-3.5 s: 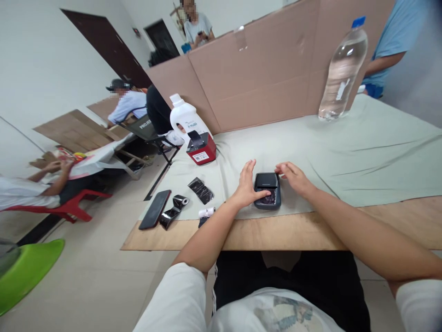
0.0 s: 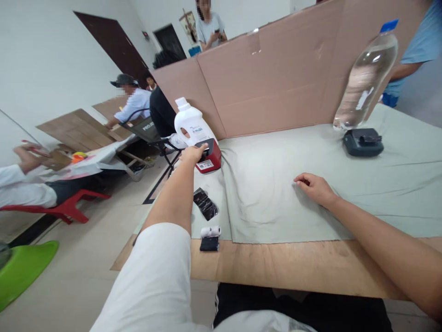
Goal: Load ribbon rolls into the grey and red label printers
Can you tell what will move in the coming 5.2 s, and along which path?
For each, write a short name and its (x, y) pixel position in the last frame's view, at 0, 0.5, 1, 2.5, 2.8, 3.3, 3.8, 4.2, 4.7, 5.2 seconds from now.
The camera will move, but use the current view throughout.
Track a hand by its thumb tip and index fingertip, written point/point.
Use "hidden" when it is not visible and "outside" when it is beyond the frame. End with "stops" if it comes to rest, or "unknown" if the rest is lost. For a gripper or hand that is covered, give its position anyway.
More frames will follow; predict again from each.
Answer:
red label printer with black lid: (214, 158) (220, 158) (282, 189) (276, 195) (276, 195) (276, 199) (280, 202) stops
black ribbon roll: hidden hidden hidden (277, 205) (276, 207) (277, 199) (277, 199) (278, 192) (266, 193) (182, 208)
right hand: (298, 183)/(294, 183) (297, 183)/(293, 183) (296, 189)/(292, 170) (288, 231)/(280, 192) (280, 230)/(269, 211) (280, 229)/(269, 211) (305, 192)/(291, 178) (303, 194)/(290, 181) stops

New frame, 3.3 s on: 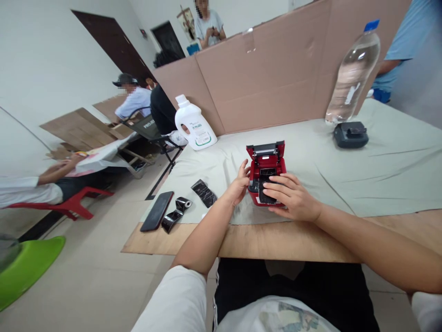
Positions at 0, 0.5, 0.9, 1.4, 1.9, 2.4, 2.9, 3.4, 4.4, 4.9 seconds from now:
black ribbon roll: (267, 184) (267, 184) (270, 178) (253, 170) (185, 192) (190, 196) stops
black ribbon roll: (204, 193) (204, 193) (204, 193) (204, 193) (204, 193) (204, 193) (245, 176) (271, 172) (267, 178) (267, 178)
left hand: (250, 184)/(249, 158) (257, 169)/(259, 160) (268, 179)/(271, 174) (250, 173)/(254, 164) (187, 189)/(189, 185) (199, 186)/(201, 180) (237, 175)/(241, 167) (269, 176)/(273, 168) (258, 145)/(256, 136) (241, 169)/(251, 169)
right hand: (270, 209)/(261, 194) (293, 176)/(281, 166) (291, 178)/(281, 168) (290, 178)/(280, 169) (290, 178)/(281, 169) (290, 178)/(281, 169) (290, 178)/(281, 169) (290, 180)/(282, 168) (290, 180)/(282, 169) (284, 194)/(280, 173)

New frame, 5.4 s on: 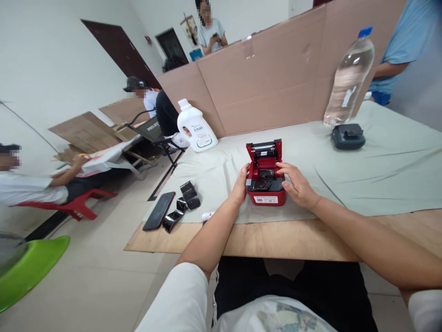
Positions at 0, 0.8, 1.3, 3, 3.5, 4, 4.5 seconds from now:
grey label printer: (347, 136) (347, 136) (347, 136) (347, 136) (347, 136) (344, 135) (297, 146)
red label printer with black lid: (267, 184) (266, 181) (266, 180) (210, 151) stops
left hand: (244, 166)/(252, 162) (247, 168)/(246, 165) (247, 169)/(245, 166) (203, 147)/(197, 143) unknown
right hand: (283, 183)/(278, 173) (272, 204)/(271, 173) (272, 204)/(271, 173) (268, 203)/(263, 187) (272, 208)/(267, 194) (331, 137)/(352, 129) (299, 155)/(307, 140)

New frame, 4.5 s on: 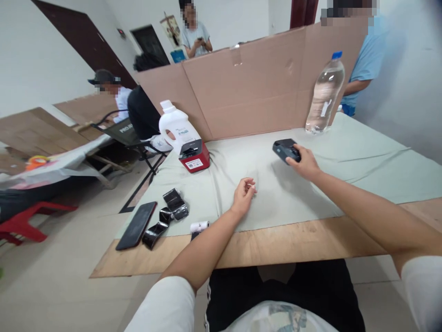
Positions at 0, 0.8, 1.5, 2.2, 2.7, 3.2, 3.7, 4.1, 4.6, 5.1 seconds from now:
grey label printer: (286, 151) (260, 190) (264, 191) (269, 201) stops
black ribbon roll: hidden (264, 203) (267, 200) (268, 200) (268, 200) (268, 200) (266, 199) (266, 199) (202, 215) (176, 237)
left hand: (255, 185)/(253, 180) (261, 197)/(246, 170) (253, 187)/(249, 172) (258, 194)/(257, 179) (254, 191)/(257, 185) (254, 189)/(254, 184) (264, 197)/(263, 192) (266, 196)/(263, 189) (200, 214)/(204, 204) (176, 227)/(176, 220)
right hand: (287, 160)/(294, 146) (262, 193)/(270, 171) (266, 193)/(269, 171) (280, 173)/(281, 184) (273, 181)/(276, 186) (269, 189)/(264, 187) (275, 182)/(269, 182) (275, 182)/(269, 183) (272, 183)/(268, 185) (270, 184)/(268, 184)

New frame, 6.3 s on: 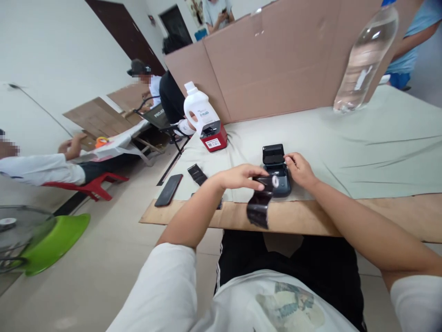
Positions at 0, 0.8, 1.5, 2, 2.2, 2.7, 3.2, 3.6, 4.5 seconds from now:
grey label printer: (278, 178) (276, 179) (275, 179) (277, 182) (277, 181) (278, 174) (273, 171) (282, 154) (360, 123)
black ribbon roll: (266, 189) (277, 173) (274, 177) (274, 177) (274, 185) (275, 181) (269, 175) (285, 152) (367, 120)
left hand: (263, 189)/(268, 182) (275, 172)/(273, 171) (257, 153)/(259, 149) (270, 167)/(269, 163) (273, 168)/(271, 159) (275, 169)/(271, 160) (267, 160)/(268, 162) (268, 162)/(268, 168) (278, 177)/(276, 179)
right hand: (285, 157)/(283, 159) (285, 157)/(284, 160) (291, 152)/(284, 151) (278, 166)/(278, 162) (278, 169)/(278, 159) (277, 166)/(280, 159) (277, 162)/(277, 157) (291, 149)/(287, 151) (366, 132)/(374, 125)

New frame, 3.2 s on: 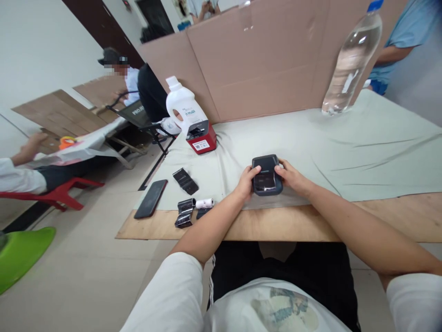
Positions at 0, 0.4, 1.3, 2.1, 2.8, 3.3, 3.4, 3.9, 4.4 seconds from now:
grey label printer: (267, 175) (274, 156) (347, 125) stops
red label printer with black lid: (201, 137) (201, 137) (201, 137) (203, 138) (230, 140) (266, 162) (266, 162) (260, 162) (267, 165)
black ribbon roll: (264, 183) (279, 156) (355, 123) stops
left hand: (261, 165)/(261, 166) (261, 166)/(262, 172) (272, 181)/(269, 183) (201, 119)/(198, 126) (238, 130)/(224, 129) (280, 170)/(263, 159) (277, 171)/(262, 162) (238, 148)/(247, 147) (248, 157)/(252, 148)
right hand: (272, 166)/(271, 161) (285, 153)/(281, 154) (354, 134)/(360, 127) (319, 147)/(321, 144) (317, 147)/(318, 145) (316, 148)/(316, 148) (316, 149)/(316, 149) (287, 150)/(285, 143) (286, 157)/(283, 143)

